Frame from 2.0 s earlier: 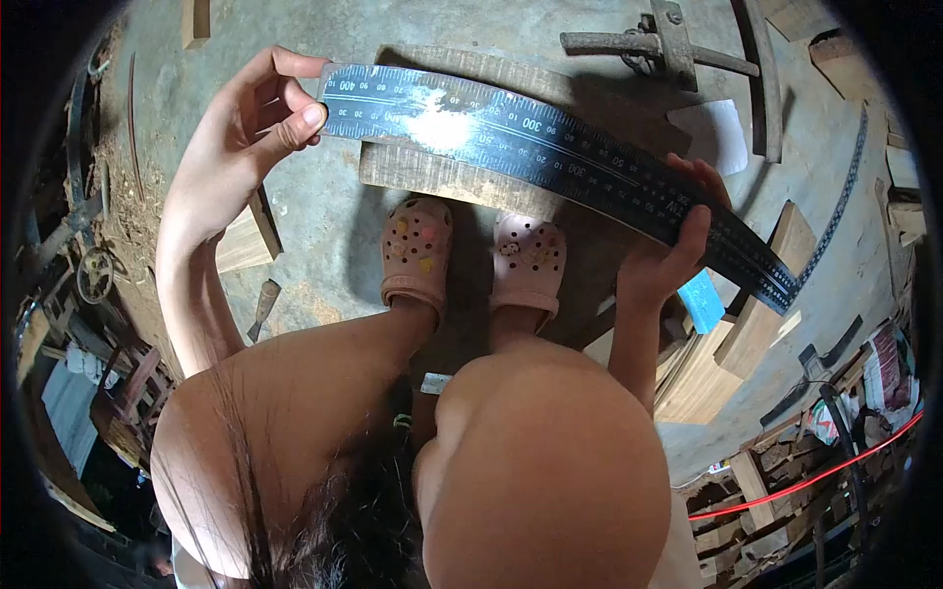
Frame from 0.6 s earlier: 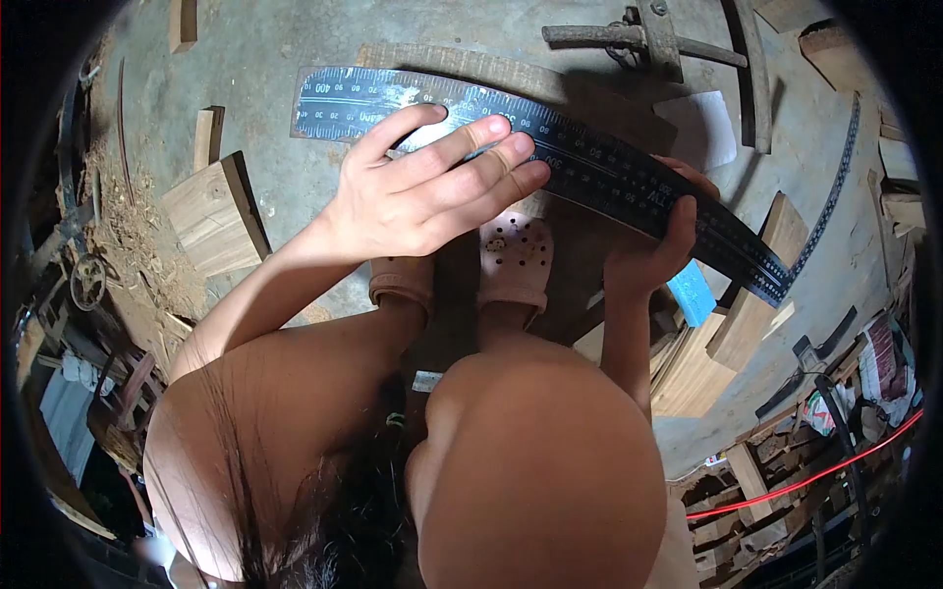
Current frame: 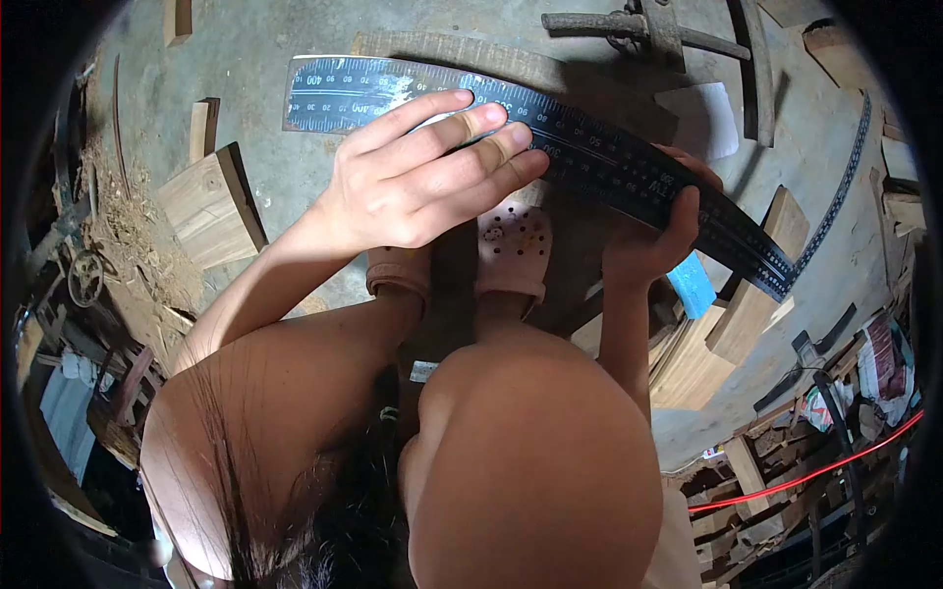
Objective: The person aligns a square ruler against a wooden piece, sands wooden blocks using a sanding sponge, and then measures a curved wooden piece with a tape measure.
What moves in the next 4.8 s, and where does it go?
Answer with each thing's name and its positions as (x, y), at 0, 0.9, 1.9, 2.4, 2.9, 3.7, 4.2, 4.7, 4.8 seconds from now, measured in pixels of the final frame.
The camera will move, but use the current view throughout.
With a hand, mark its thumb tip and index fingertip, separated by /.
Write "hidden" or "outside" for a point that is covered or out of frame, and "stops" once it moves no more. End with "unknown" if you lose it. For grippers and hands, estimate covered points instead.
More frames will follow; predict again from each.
dark metal L-shaped square ruler: (589, 155) (587, 155) (586, 150) (588, 152) (589, 153) (593, 152) (817, 170) (834, 256) (827, 256)
pale rough-sawn wooden plank: (498, 125) (494, 127) (493, 121) (497, 121) (500, 121) (499, 117) (514, 128) (520, 201) (514, 186)
left hand: (504, 164)/(531, 155) (496, 170)/(531, 150) (493, 165)/(534, 152) (501, 166)/(532, 152) (501, 162)/(534, 152) (500, 160)/(526, 149) (459, 144)/(510, 66) (430, 211)/(480, 148) (432, 197)/(484, 135)
right hand: (688, 190)/(678, 150) (695, 191)/(680, 148) (748, 226)/(698, 152) (751, 234)/(688, 151) (745, 231)/(687, 150) (753, 224)/(702, 143) (837, 300)/(843, 228) (824, 332)/(833, 277) (821, 336)/(830, 282)

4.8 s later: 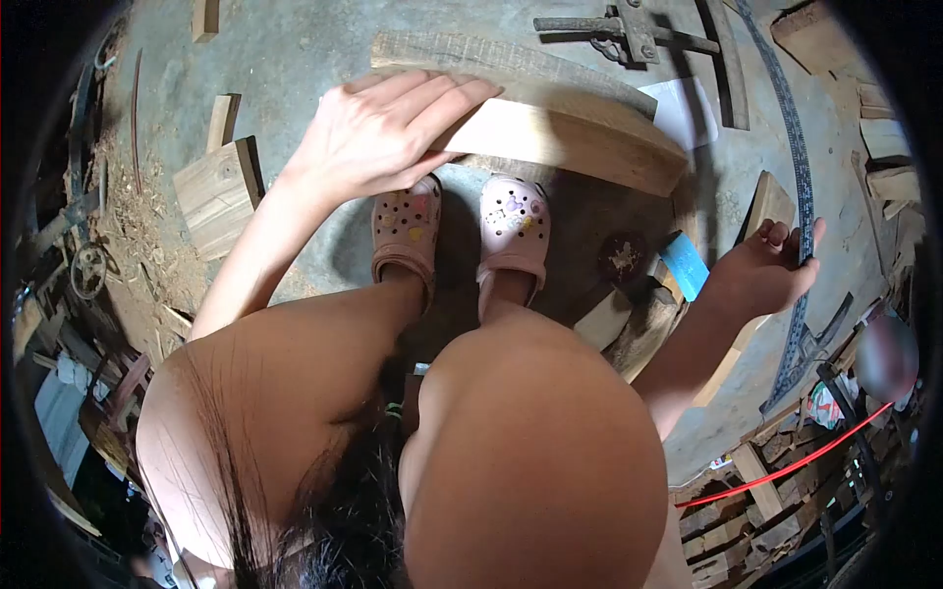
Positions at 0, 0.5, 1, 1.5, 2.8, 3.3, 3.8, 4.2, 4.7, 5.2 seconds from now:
dark metal L-shaped square ruler: (803, 191) (792, 179) (625, 145) (581, 139) (574, 113) (572, 110) (575, 109) stops
left hand: (445, 145)/(491, 84) (451, 167)/(487, 126) (418, 131)/(419, 96) (422, 128)/(434, 79) (416, 120)/(430, 65) (416, 118)/(431, 63) (416, 117)/(436, 62) (427, 109)/(467, 75) stops
right hand: (814, 265)/(812, 217) (810, 255)/(807, 206) (735, 194)/(702, 150) (670, 176)/(661, 151) (665, 175)/(644, 173) (667, 176)/(647, 176) (669, 172)/(648, 167) stops

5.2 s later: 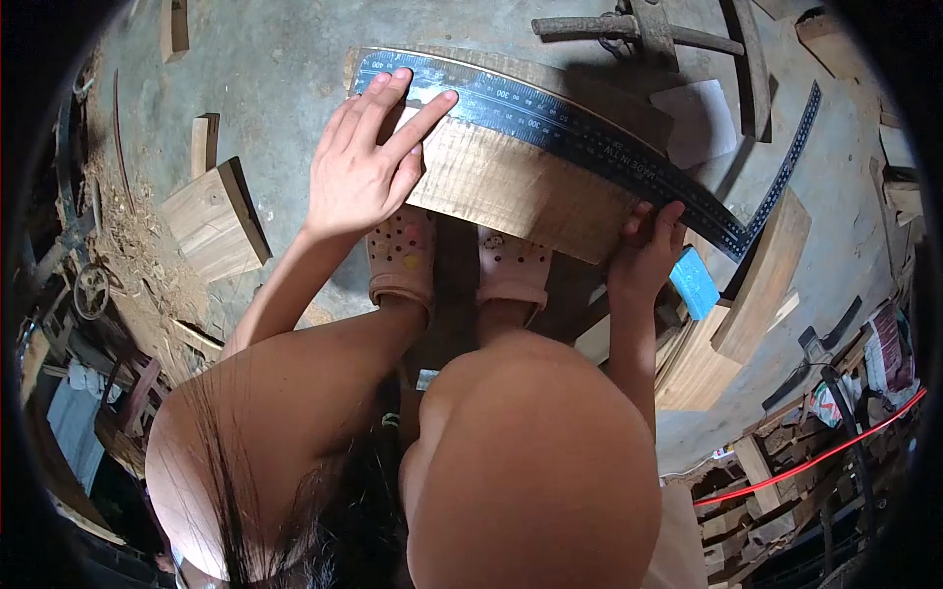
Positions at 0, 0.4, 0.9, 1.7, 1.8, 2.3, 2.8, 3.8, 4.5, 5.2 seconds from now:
dark metal L-shaped square ruler: (586, 138) (585, 139) (584, 138) (586, 139) (587, 140) (588, 138) (588, 139) (546, 156) (474, 174) (455, 199)
right hand: (682, 206)/(662, 197) (681, 203)/(661, 195) (678, 205)/(663, 192) (685, 180)/(651, 189) (686, 182)/(653, 192) (685, 177)/(667, 200) (689, 181)/(660, 178) (715, 242)/(717, 233) (635, 248)/(641, 240) (598, 245)/(606, 234)

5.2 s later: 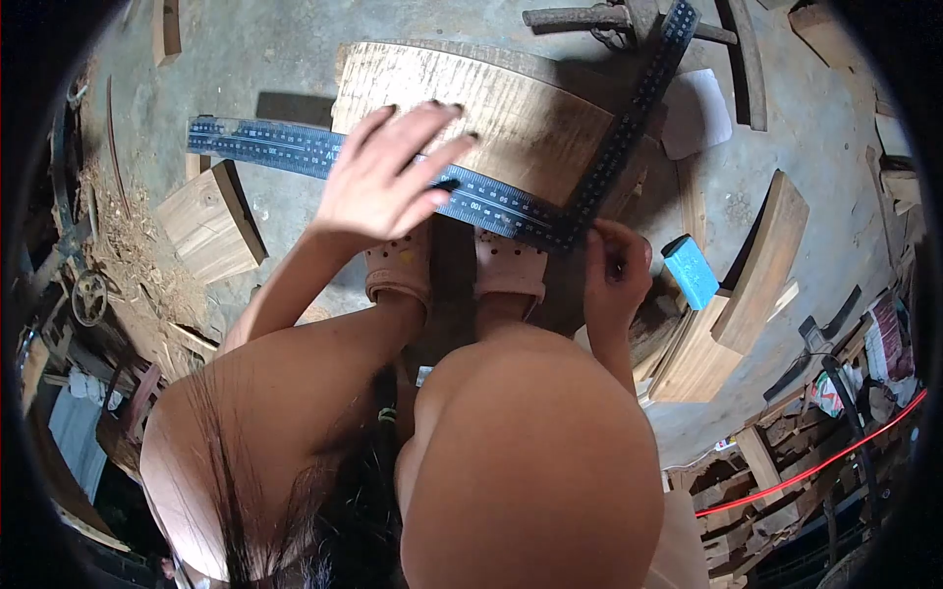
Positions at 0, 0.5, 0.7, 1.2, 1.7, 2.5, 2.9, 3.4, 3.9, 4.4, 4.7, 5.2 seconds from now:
left hand: (451, 197)/(464, 144) (499, 224)/(552, 215) (506, 224)/(560, 218) (511, 225)/(563, 220) (513, 228)/(555, 217) (515, 228)/(563, 218) (520, 227)/(565, 216) (522, 228)/(566, 216) (518, 227)/(552, 212) (522, 226)/(561, 214) stops
right hand: (595, 235)/(602, 224) (620, 219)/(619, 202) (623, 219)/(619, 204) (624, 217)/(619, 202) (664, 169)/(667, 150) (665, 144)/(656, 134) (649, 141)/(653, 136) stops

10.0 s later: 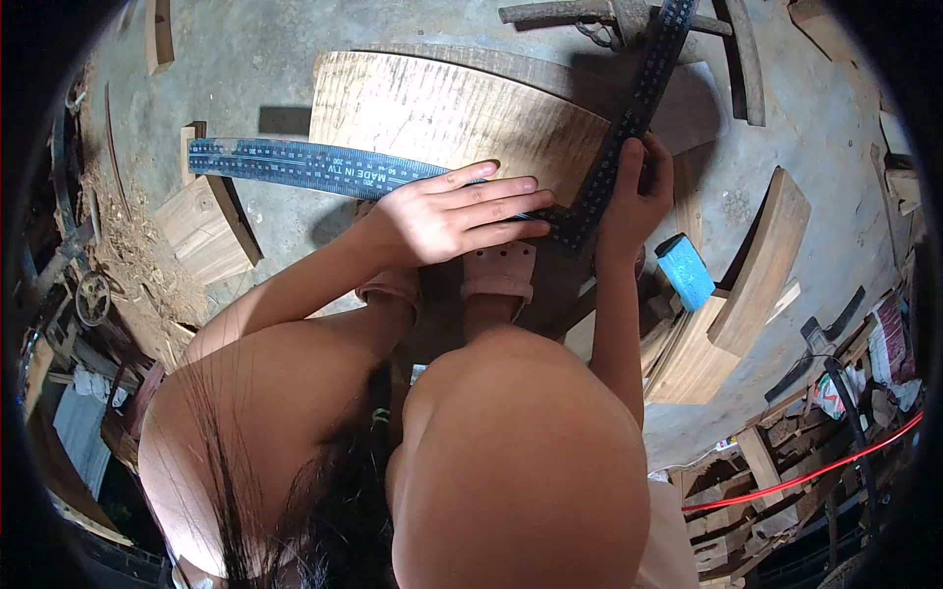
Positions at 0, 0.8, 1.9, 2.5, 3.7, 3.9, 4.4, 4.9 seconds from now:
dark metal L-shaped square ruler: (432, 187) (427, 187) (421, 184) (425, 189) (372, 134) (294, 125) (179, 210) (213, 213)
pale rough-sawn wooden plank: (471, 134) (471, 134) (471, 134) (470, 135) (477, 152) (470, 145) stops
left hand: (493, 224)/(536, 219) (481, 230)/(515, 225) (475, 234)/(516, 221) (483, 235)/(512, 185) (394, 151)/(389, 96) (313, 121)/(316, 86) (160, 163)/(138, 173) (211, 173)/(183, 176)
right hand: (629, 139)/(636, 133) (632, 150)/(656, 139) (582, 170)/(612, 118) (595, 178)/(615, 126) (629, 183)/(639, 142) (623, 178)/(630, 143) (601, 168)/(615, 144) (595, 165)/(607, 145)

